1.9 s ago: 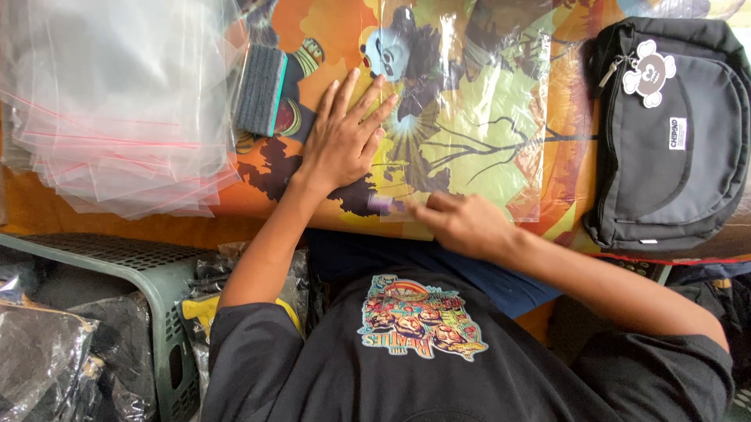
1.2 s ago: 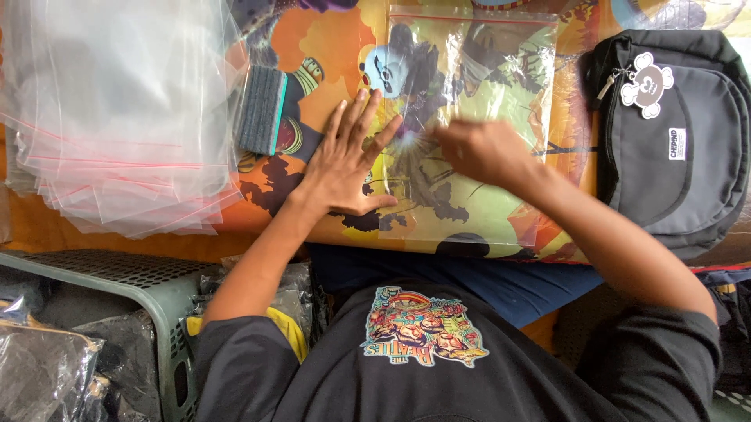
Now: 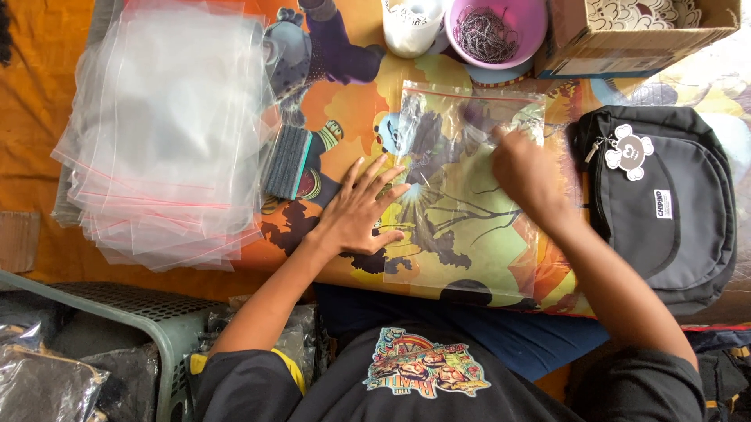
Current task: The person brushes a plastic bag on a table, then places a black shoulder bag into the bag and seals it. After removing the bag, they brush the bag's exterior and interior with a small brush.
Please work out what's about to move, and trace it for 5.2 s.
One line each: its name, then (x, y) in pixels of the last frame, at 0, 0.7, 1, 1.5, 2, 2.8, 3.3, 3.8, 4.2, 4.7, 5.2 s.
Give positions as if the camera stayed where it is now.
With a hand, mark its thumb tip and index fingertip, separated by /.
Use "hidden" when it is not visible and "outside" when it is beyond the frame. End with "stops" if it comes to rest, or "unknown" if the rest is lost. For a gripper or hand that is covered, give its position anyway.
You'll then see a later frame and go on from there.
purple toothbrush: (493, 129) (515, 162) (482, 185) (455, 228) (510, 246) (546, 291) (506, 313) (463, 291) (431, 287) (415, 291) (425, 250)
left hand: (404, 238)/(409, 190) (410, 235)/(414, 185) (411, 236)/(414, 185) (411, 235)/(415, 186) (412, 238)/(414, 187) (415, 237)/(417, 186) (414, 237)/(417, 187) (412, 234)/(414, 185) (408, 236)/(411, 182) (405, 235)/(410, 180) (400, 213)/(411, 182)
right hand: (497, 144)/(497, 146) (522, 181)/(517, 184) (493, 201)/(490, 192) (473, 247)/(468, 256) (523, 263)/(513, 257) (549, 314)/(545, 297) (518, 330)/(512, 317) (474, 310)/(463, 296) (446, 304)/(436, 293) (433, 308)/(422, 293) (444, 267)/(430, 251)

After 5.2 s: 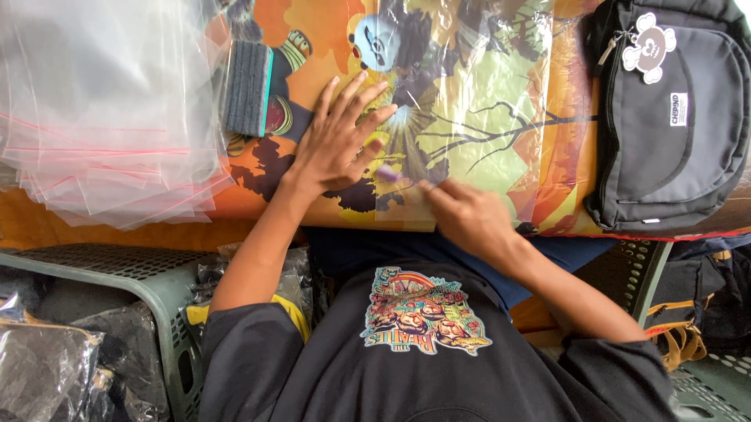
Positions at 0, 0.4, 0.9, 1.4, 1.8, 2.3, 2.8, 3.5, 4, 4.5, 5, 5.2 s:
purple toothbrush: (415, 183) (418, 162) (413, 24) (466, 119) (532, 64) (523, 125) (461, 215) (402, 198) (439, 152) (432, 124) (447, 103) outside
left hand: (385, 143)/(395, 105) (392, 186)/(401, 100) (394, 196)/(392, 95) (395, 197)/(389, 93) (399, 174)/(395, 97) (399, 171)/(396, 99) (402, 170)/(398, 98) (382, 147)/(392, 101) (393, 168)/(398, 100) (395, 175)/(397, 94) (396, 172)/(406, 108) (397, 157)/(407, 111)
right hand: (437, 200)/(422, 184) (443, 167)/(435, 168) (428, 43)/(416, 21) (491, 136)/(486, 131) (546, 81)/(545, 71) (549, 149)/(554, 139) (474, 240)/(466, 223) (429, 212)/(415, 201) (464, 172)/(450, 152) (447, 132)/(420, 109) (471, 111)/(460, 103) (625, 1)/outside

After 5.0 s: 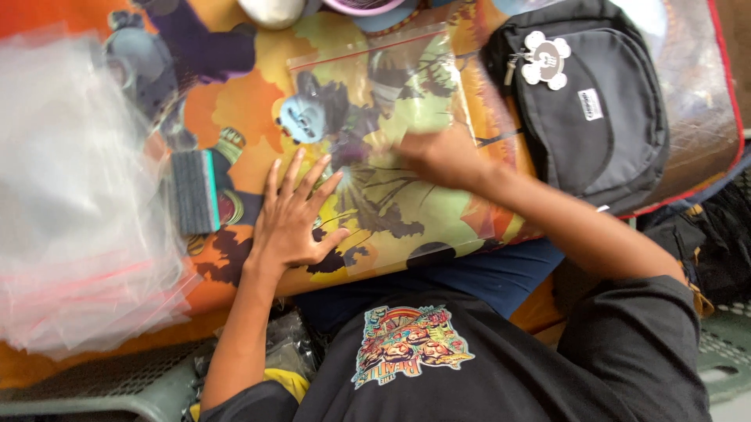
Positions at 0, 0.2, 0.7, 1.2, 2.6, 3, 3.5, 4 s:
purple toothbrush: (385, 149) (480, 23) outside stops
clear plastic bag: (387, 150) (387, 150) (397, 165) (405, 176) (391, 141) (412, 139) stops
black shoulder bag: (581, 108) (581, 108) (581, 108) (581, 108) (581, 108) (581, 108) (586, 128) (569, 196)
left hand: (349, 231)/(341, 172) (346, 218)/(343, 174) (364, 218)/(363, 213) (318, 165)/(335, 181) (366, 232)/(375, 217) (404, 263)/(381, 223) (593, 168)/(537, 126) (579, 164)/(514, 149)
right hand: (405, 155)/(393, 150) (506, 33)/(493, 22) (489, 73)/(477, 67) (574, 208)/(463, 211) (461, 197)/(448, 193) (533, 185)/(549, 175) (625, 162)/(678, 145) (619, 242)/(605, 220)

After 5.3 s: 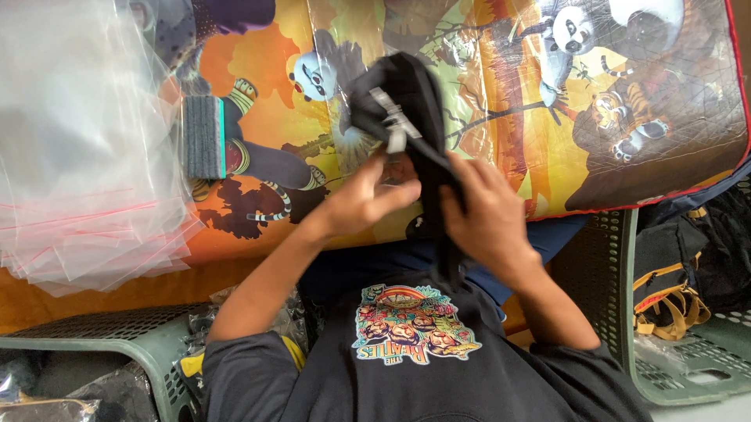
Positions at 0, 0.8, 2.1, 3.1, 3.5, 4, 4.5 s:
clear plastic bag: (381, 47) (419, 77) (380, 74) (364, 75) (395, 84) (461, 72) (440, 72)
black shoulder bag: (420, 141) (464, 230) (418, 133) (435, 133) (439, 117) (474, 141) (451, 147)
left hand: (424, 188)/(419, 165) (391, 167)/(389, 173) (452, 193)/(443, 191) (526, 142)/(486, 83) (532, 191)/(553, 139) (472, 199)/(472, 132) (431, 211)/(416, 156)
right hand: (448, 191)/(447, 154) (505, 256)/(493, 234) (463, 189)/(458, 164) (476, 182)/(496, 174) (484, 175)/(525, 169) (483, 149)/(516, 118) (514, 169)/(526, 135)

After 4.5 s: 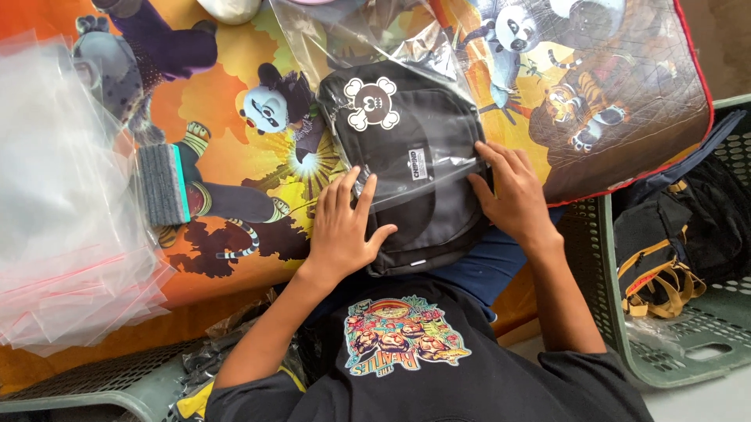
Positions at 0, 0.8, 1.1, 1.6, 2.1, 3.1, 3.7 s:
clear plastic bag: (381, 94) (370, 104) (364, 111) (362, 130) (365, 123) (357, 119) (359, 116)
black shoulder bag: (406, 164) (380, 155) (372, 140) (367, 138) (367, 125) (361, 115) (362, 112)
left hand: (396, 228)/(373, 177) (380, 286)/(361, 205) (365, 253)/(357, 215) (323, 259)/(326, 216) (323, 246)/(325, 224) (346, 231)/(326, 236) (331, 231)/(326, 242)
right hand: (472, 177)/(477, 143) (449, 234)/(446, 168) (441, 215)/(445, 185) (439, 222)/(438, 174) (434, 212)/(441, 185) (443, 187)/(441, 171) (437, 196)/(438, 194)

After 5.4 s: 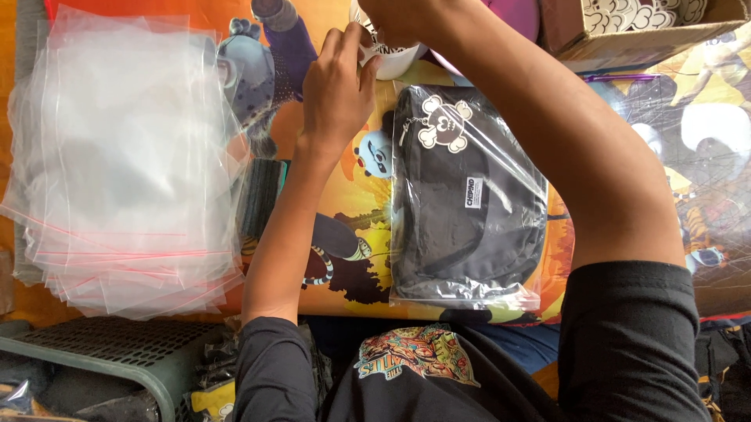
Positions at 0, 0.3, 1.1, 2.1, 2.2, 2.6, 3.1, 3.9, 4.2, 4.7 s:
clear plastic bag: (467, 195) (467, 195) (470, 185) (473, 190) (470, 191) (463, 184) (465, 182) (468, 174) (472, 177) (476, 179)
black shoulder bag: (467, 191) (467, 191) (467, 191) (467, 191) (467, 191) (473, 186) (475, 184) (479, 174) (484, 177) (488, 177)
white NAWRI label: hidden (403, 73) (562, 372) (482, 245) (502, 238) stops
left hand: (381, 52)/(363, 37) (402, 96)/(376, 67) (455, 311)/(469, 290) (481, 333)/(474, 320) (457, 328)/(465, 295) (438, 298)/(437, 266) (467, 303)/(435, 265) (460, 274)/(446, 287) (461, 272)/(442, 286) (470, 277)/(443, 287)

